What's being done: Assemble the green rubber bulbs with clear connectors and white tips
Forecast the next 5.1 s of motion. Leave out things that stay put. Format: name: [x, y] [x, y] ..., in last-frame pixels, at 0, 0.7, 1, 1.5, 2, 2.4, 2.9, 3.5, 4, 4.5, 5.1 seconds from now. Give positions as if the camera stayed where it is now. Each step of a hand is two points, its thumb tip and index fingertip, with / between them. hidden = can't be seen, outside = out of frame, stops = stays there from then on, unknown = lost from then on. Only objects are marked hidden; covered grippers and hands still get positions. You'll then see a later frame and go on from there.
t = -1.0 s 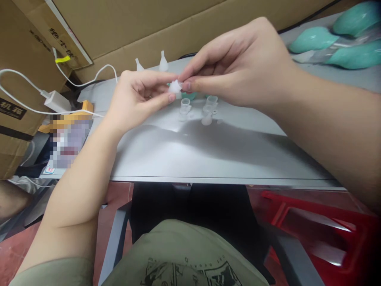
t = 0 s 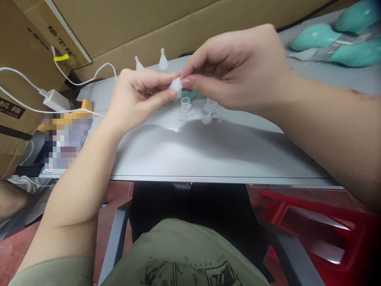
white cone tip: [176, 85] [176, 88] [178, 90] [178, 91] [179, 94] [179, 84] [178, 121] stops
clear plastic connector: [185, 106] [185, 106] [185, 106] [185, 106] [185, 106] [185, 106] [185, 106] [185, 106] [187, 108] [177, 93] [177, 87]
left hand: [183, 93]/[180, 79] [184, 103]/[182, 88] [185, 99]/[190, 90] [183, 98]/[174, 94] [185, 102]/[181, 97] [184, 91]/[189, 89] [173, 122]/[177, 127] [169, 103]/[180, 106] [174, 106]/[186, 109] [175, 90]/[169, 96] [181, 79]/[169, 83]
right hand: [175, 80]/[179, 84] [168, 98]/[188, 84] [174, 96]/[187, 84] [173, 100]/[186, 85] [172, 104]/[186, 87] [180, 82]/[187, 80] [196, 93]/[183, 94] [201, 107]/[176, 93] [190, 111]/[175, 100] [192, 97]/[170, 83] [181, 83]/[178, 80]

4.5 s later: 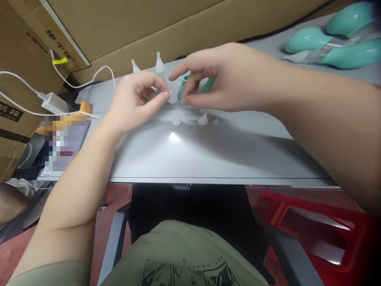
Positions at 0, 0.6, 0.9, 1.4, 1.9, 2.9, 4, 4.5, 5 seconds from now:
clear plastic connector: [172, 95] [171, 90] [171, 91] [169, 90] [169, 87] [169, 89] [169, 96] [170, 96] [172, 93]
left hand: [171, 93]/[166, 98] [176, 82]/[165, 86] [177, 82]/[167, 85] [180, 85]/[167, 83] [175, 88]/[171, 72] [168, 90]/[171, 73] [173, 97]/[178, 79] [171, 96]/[175, 78] [170, 90]/[181, 71]
right hand: [188, 99]/[166, 86] [175, 86]/[172, 83] [175, 88]/[174, 84] [173, 86]/[176, 82] [168, 85]/[179, 79] [173, 91]/[177, 84] [170, 101]/[177, 89] [166, 104]/[179, 91] [175, 97]/[165, 86]

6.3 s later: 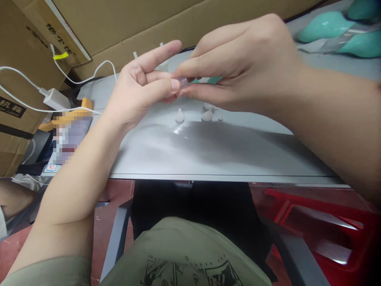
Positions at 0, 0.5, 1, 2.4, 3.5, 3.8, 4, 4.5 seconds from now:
clear plastic connector: [182, 83] [182, 85] [185, 71] [179, 66] [183, 71] [183, 76] stops
green rubber bulb: [186, 93] [186, 93] [186, 93] [158, 83] [154, 85] [155, 87] [156, 88] [157, 85]
left hand: [175, 85]/[180, 45] [176, 85]/[177, 51] [180, 61]/[164, 51] [169, 92]/[167, 89] [176, 87]/[167, 86] [175, 89]/[169, 90] [170, 92]/[168, 93] [171, 86]/[168, 86]
right hand: [172, 88]/[170, 92] [174, 91]/[173, 90] [184, 77]/[180, 66] [175, 78]/[173, 69] [184, 74]/[175, 70] [185, 75]/[176, 70] [185, 78]/[175, 72] [185, 73]/[177, 72]

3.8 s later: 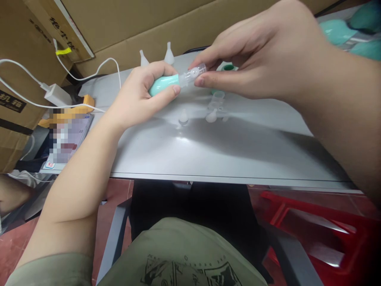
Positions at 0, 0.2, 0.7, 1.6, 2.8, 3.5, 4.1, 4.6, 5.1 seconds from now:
white cone tip: [183, 118] [183, 118] [183, 118] [183, 118] [183, 118] [195, 91] [195, 73] [192, 75] [190, 75]
clear plastic connector: [192, 75] [193, 77] [192, 74] [192, 81] [169, 71] [172, 79] [175, 80] stops
green rubber bulb: [164, 85] [165, 86] [166, 83] [168, 88] [147, 79] [154, 87] stops
left hand: [184, 89]/[176, 89] [178, 91]/[175, 92] [178, 85]/[175, 85] [179, 95]/[178, 93] [178, 83]/[163, 78] [181, 85]/[173, 88] [187, 89]/[178, 88] [189, 87]/[176, 89] [184, 87]/[176, 89]
right hand: [195, 75]/[185, 69] [195, 77]/[184, 71] [196, 72]/[185, 72] [194, 82]/[184, 80] [191, 90]/[181, 76] [198, 93]/[190, 94] [186, 79]/[192, 69] [190, 78]/[178, 69] [187, 75]/[179, 70]

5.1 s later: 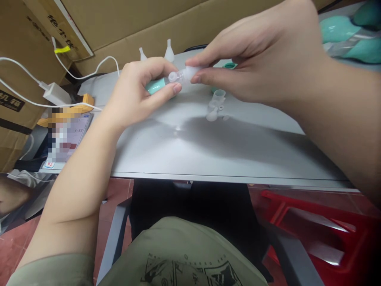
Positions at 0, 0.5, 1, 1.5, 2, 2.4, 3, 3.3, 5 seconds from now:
white cone tip: [190, 73] [189, 79] [189, 80] [190, 78] [191, 77] [191, 71] [195, 55] [206, 50] [202, 43]
clear plastic connector: [177, 77] [177, 80] [177, 80] [177, 80] [179, 79] [180, 74] [184, 69] [196, 67] [197, 62]
green rubber bulb: [156, 86] [157, 87] [157, 88] [157, 89] [161, 89] [168, 85] [169, 85] [189, 92] [193, 88]
white cone tip: [212, 115] [212, 115] [212, 115] [212, 115] [212, 115] [212, 115] [212, 115] [212, 115] [198, 118]
left hand: [184, 86]/[176, 88] [194, 85]/[179, 91] [195, 87]/[180, 95] [183, 87]/[183, 87] [191, 89]/[180, 80] [177, 83]/[176, 69] [203, 69]/[195, 84] [195, 80]/[189, 72] [184, 120]/[190, 119]
right hand: [188, 72]/[179, 68] [193, 76]/[182, 71] [192, 79]/[182, 74] [189, 78]/[182, 73] [187, 75]/[180, 77] [187, 67]/[181, 76] [192, 46]/[192, 65] [205, 38]/[198, 49] [217, 107]/[226, 105]

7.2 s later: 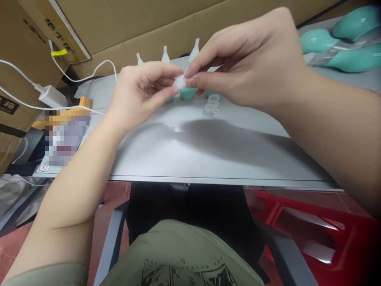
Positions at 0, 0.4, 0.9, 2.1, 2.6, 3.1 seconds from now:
left hand: [188, 94]/[185, 79] [184, 92]/[187, 78] [180, 91]/[186, 84] [177, 93]/[182, 95] [182, 86]/[186, 79] [178, 88]/[186, 86]
right hand: [187, 77]/[186, 80] [185, 83]/[185, 78] [183, 86]/[186, 81] [186, 85]/[187, 81] [177, 87]/[187, 78] [183, 78]/[183, 80]

